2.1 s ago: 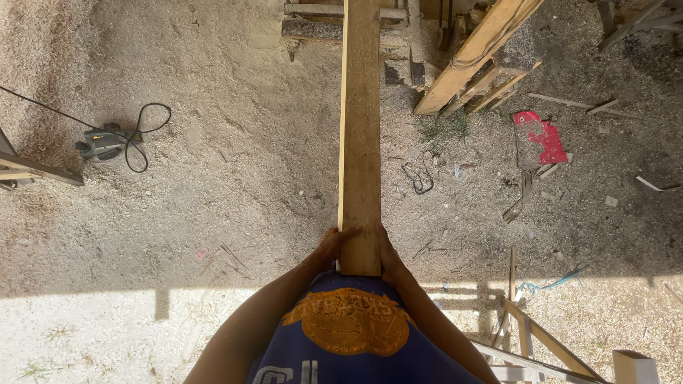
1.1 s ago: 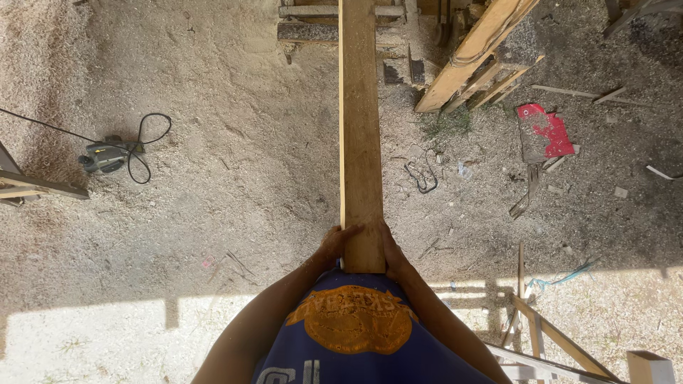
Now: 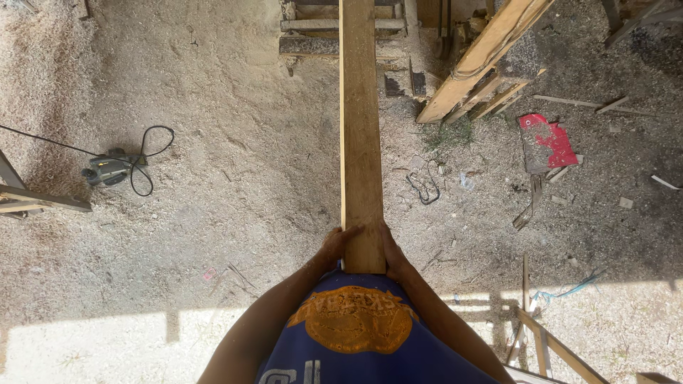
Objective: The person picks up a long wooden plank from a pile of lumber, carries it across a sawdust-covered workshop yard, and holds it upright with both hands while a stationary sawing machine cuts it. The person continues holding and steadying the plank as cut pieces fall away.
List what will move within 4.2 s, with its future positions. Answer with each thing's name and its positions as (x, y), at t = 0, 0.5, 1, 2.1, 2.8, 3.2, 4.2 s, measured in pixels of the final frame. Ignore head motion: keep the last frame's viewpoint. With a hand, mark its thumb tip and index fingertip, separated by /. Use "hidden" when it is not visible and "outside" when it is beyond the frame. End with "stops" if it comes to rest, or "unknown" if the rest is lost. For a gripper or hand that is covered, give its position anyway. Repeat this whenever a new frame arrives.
long wooden plank: (361, 137) (361, 128) (361, 122) (362, 111) (359, 116) (359, 112) (358, 103)
left hand: (360, 227)/(357, 232) (361, 218)/(360, 224) (361, 212)/(360, 219) (365, 204)/(365, 214) (360, 204)/(358, 210) (360, 198)/(362, 204) (357, 185)/(356, 197)
right hand: (385, 222)/(367, 232) (385, 213)/(368, 222) (385, 207)/(366, 217) (388, 194)/(364, 209) (382, 196)/(362, 211) (383, 189)/(363, 205) (380, 175)/(362, 192)

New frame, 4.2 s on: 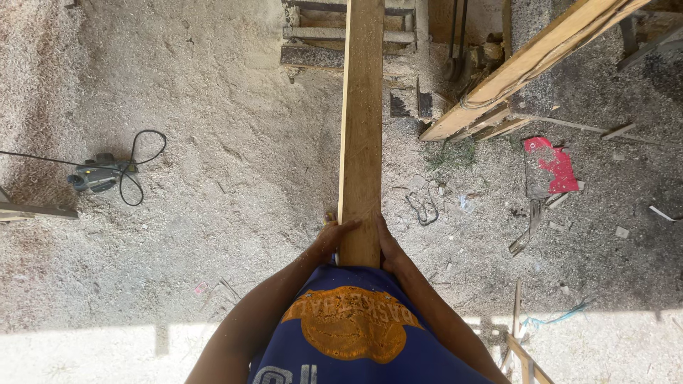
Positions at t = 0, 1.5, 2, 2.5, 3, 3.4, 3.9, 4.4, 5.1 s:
long wooden plank: (362, 133) (364, 117) (365, 113) (364, 108) (365, 108) (364, 121) (365, 110) (365, 113) (363, 107)
left hand: (357, 222)/(355, 229) (360, 203)/(356, 210) (359, 198)/(357, 206) (360, 197)/(357, 204) (359, 195)/(355, 203) (360, 198)/(357, 205) (361, 195)/(360, 201) (361, 193)/(360, 196) (359, 189)/(356, 194)
right hand: (381, 213)/(361, 223) (383, 195)/(364, 208) (382, 190)/(367, 202) (383, 189)/(370, 201) (382, 186)/(362, 200) (383, 190)/(359, 207) (386, 189)/(362, 200) (385, 188)/(363, 199) (383, 180)/(366, 194)

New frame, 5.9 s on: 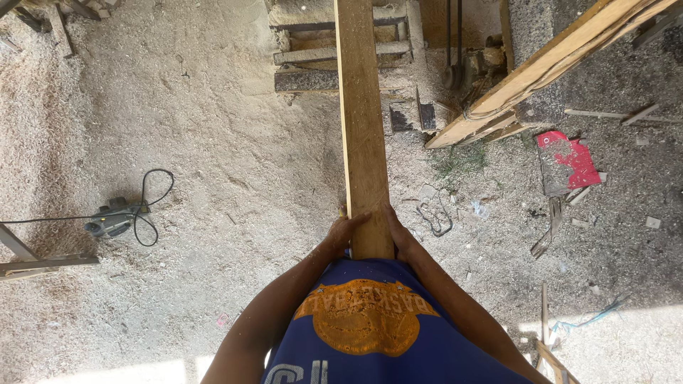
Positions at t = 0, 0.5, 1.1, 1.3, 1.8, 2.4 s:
long wooden plank: (363, 129) (365, 146) (367, 176) (367, 166) (366, 139) (364, 123)
left hand: (367, 214)/(362, 218) (367, 223)/(364, 226) (372, 267)/(369, 268) (373, 258)/(370, 258) (370, 230)/(369, 231) (370, 214)/(369, 217)
right hand: (389, 203)/(375, 215) (390, 214)/(371, 225) (395, 257)/(377, 262) (395, 248)/(376, 253) (393, 219)/(374, 229) (392, 202)/(370, 213)

